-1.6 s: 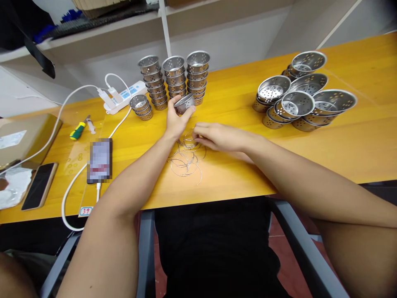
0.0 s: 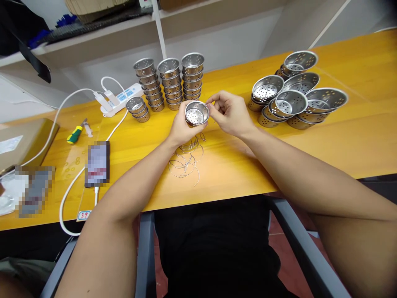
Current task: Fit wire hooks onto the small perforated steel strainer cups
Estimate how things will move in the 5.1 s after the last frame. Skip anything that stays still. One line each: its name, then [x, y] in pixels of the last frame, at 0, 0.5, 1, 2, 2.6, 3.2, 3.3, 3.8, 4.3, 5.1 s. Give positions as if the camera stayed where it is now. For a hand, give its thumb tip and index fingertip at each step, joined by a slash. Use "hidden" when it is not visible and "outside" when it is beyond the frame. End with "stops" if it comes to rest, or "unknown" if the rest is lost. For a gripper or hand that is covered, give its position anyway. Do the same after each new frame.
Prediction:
small perforated steel strainer cup: [197, 113] [199, 116] [194, 115] [197, 117] [194, 112] [195, 114] [194, 113] [204, 111] [222, 108] [224, 109]
thin curved wire hook: [205, 106] [205, 109] [199, 113] [200, 116] [197, 114] [197, 115] [195, 115] hidden hidden hidden
left hand: [209, 125]/[196, 103] [213, 132]/[199, 104] [206, 124]/[199, 106] [206, 127]/[200, 105] [202, 123]/[193, 99] [204, 124]/[195, 101] [205, 124]/[196, 100] [206, 128]/[196, 99] [164, 89]/[145, 76] [148, 103]/[135, 100]
right hand: [200, 107]/[206, 107] [199, 109]/[205, 108] [201, 116]/[202, 113] [200, 122]/[206, 119] [199, 121]/[195, 117] [197, 122]/[193, 119] [197, 122]/[192, 120] [197, 125]/[201, 94] [213, 116]/[222, 101] [202, 135]/[200, 131]

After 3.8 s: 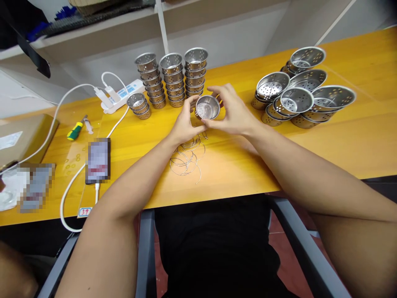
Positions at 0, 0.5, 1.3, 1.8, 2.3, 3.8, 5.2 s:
small perforated steel strainer cup: [207, 108] [226, 105] stops
small perforated steel strainer cup: [136, 102] [136, 102] [138, 99] [137, 98] [137, 99] [190, 107] [200, 112]
thin curved wire hook: hidden hidden [203, 134] [204, 135] [200, 130] [207, 109] [207, 103]
left hand: [208, 126]/[199, 96] [166, 85]/[147, 71] [149, 100]/[136, 96] [148, 99]/[134, 96] [150, 99]/[133, 96] [206, 120]/[189, 96] [207, 128]/[199, 99]
right hand: [199, 122]/[204, 90] [216, 113]/[225, 98] [204, 133]/[202, 129] [207, 130]/[206, 134] [204, 129]/[201, 132] [204, 110]/[204, 104] [203, 106]/[204, 108]

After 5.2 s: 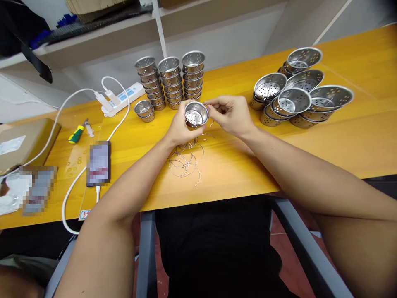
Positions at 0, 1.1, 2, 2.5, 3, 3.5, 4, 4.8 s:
small perforated steel strainer cup: [196, 115] [194, 115] [197, 115] [194, 112] [193, 112] [197, 113] [231, 95] [226, 103]
thin curved wire hook: [204, 105] [199, 113] [200, 114] [195, 112] [196, 113] hidden hidden hidden
left hand: [206, 130]/[197, 102] [205, 126]/[199, 108] [206, 127]/[200, 105] [203, 123]/[195, 101] [203, 124]/[195, 100] [206, 127]/[197, 98] [196, 120]/[187, 93] [153, 111]/[133, 101]
right hand: [200, 108]/[202, 110] [204, 117]/[202, 116] [202, 119]/[202, 116] [200, 122]/[199, 107] [197, 128]/[194, 117] [195, 130]/[192, 107] [218, 109]/[226, 88] [215, 115]/[221, 90]

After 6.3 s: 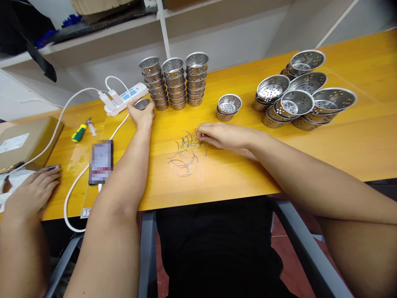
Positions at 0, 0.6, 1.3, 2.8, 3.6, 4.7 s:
small perforated steel strainer cup: [142, 104] [142, 103] [146, 102] [200, 118] [195, 114] [200, 112]
thin curved wire hook: [198, 135] [196, 135] [197, 131] [214, 98] [216, 102] [209, 104]
left hand: [152, 98]/[138, 99] [152, 99]/[135, 98] [155, 98]/[143, 98] [211, 132]/[204, 107] [204, 128]/[194, 97] [211, 132]/[199, 97]
right hand: [199, 139]/[202, 142] [203, 139]/[195, 141] [201, 130]/[197, 132] [213, 102]/[213, 96] [209, 106]/[213, 105] [206, 108]/[209, 109]

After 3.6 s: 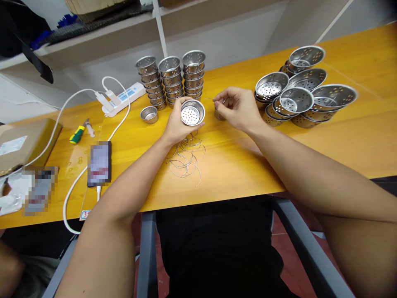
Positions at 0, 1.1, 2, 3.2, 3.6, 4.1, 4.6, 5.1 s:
small perforated steel strainer cup: [192, 113] [197, 112] [201, 115] [199, 115] [198, 115] [196, 113] stops
thin curved wire hook: [214, 101] [206, 103] [204, 107] [202, 116] [201, 116] [197, 113] stops
left hand: [202, 128]/[192, 97] [209, 132]/[196, 96] [210, 129]/[201, 101] [208, 132]/[204, 106] [205, 129]/[201, 104] [202, 125]/[195, 102] stops
right hand: [207, 105]/[211, 104] [203, 107]/[206, 108] [205, 102]/[204, 106] [205, 125]/[210, 116] [203, 123]/[206, 111] [205, 117]/[203, 107] [202, 120]/[199, 110] [201, 126]/[195, 121]

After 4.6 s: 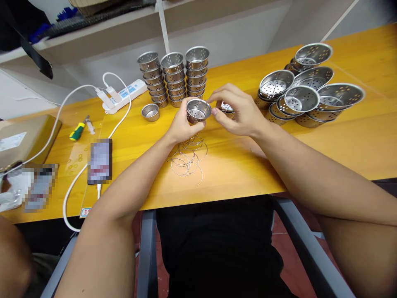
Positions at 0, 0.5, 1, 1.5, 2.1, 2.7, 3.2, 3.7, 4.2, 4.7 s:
small perforated steel strainer cup: [198, 111] [198, 110] [201, 111] [236, 91] [231, 95] [227, 97] [228, 96] stops
left hand: [205, 121]/[199, 98] [207, 124]/[200, 98] [207, 127]/[201, 97] [201, 121]/[195, 94] [195, 120]/[194, 99] [194, 120]/[194, 100] [194, 120]/[194, 100] [194, 120]/[194, 100] [194, 120]/[195, 101] [176, 98]/[164, 80]
right hand: [205, 118]/[201, 107] [204, 124]/[197, 119] [201, 130]/[195, 102] [225, 101]/[230, 81] [219, 110]/[224, 82] [215, 113]/[218, 83] [216, 113]/[220, 81] [216, 106]/[219, 78] [215, 110]/[220, 80] [215, 109]/[221, 80]

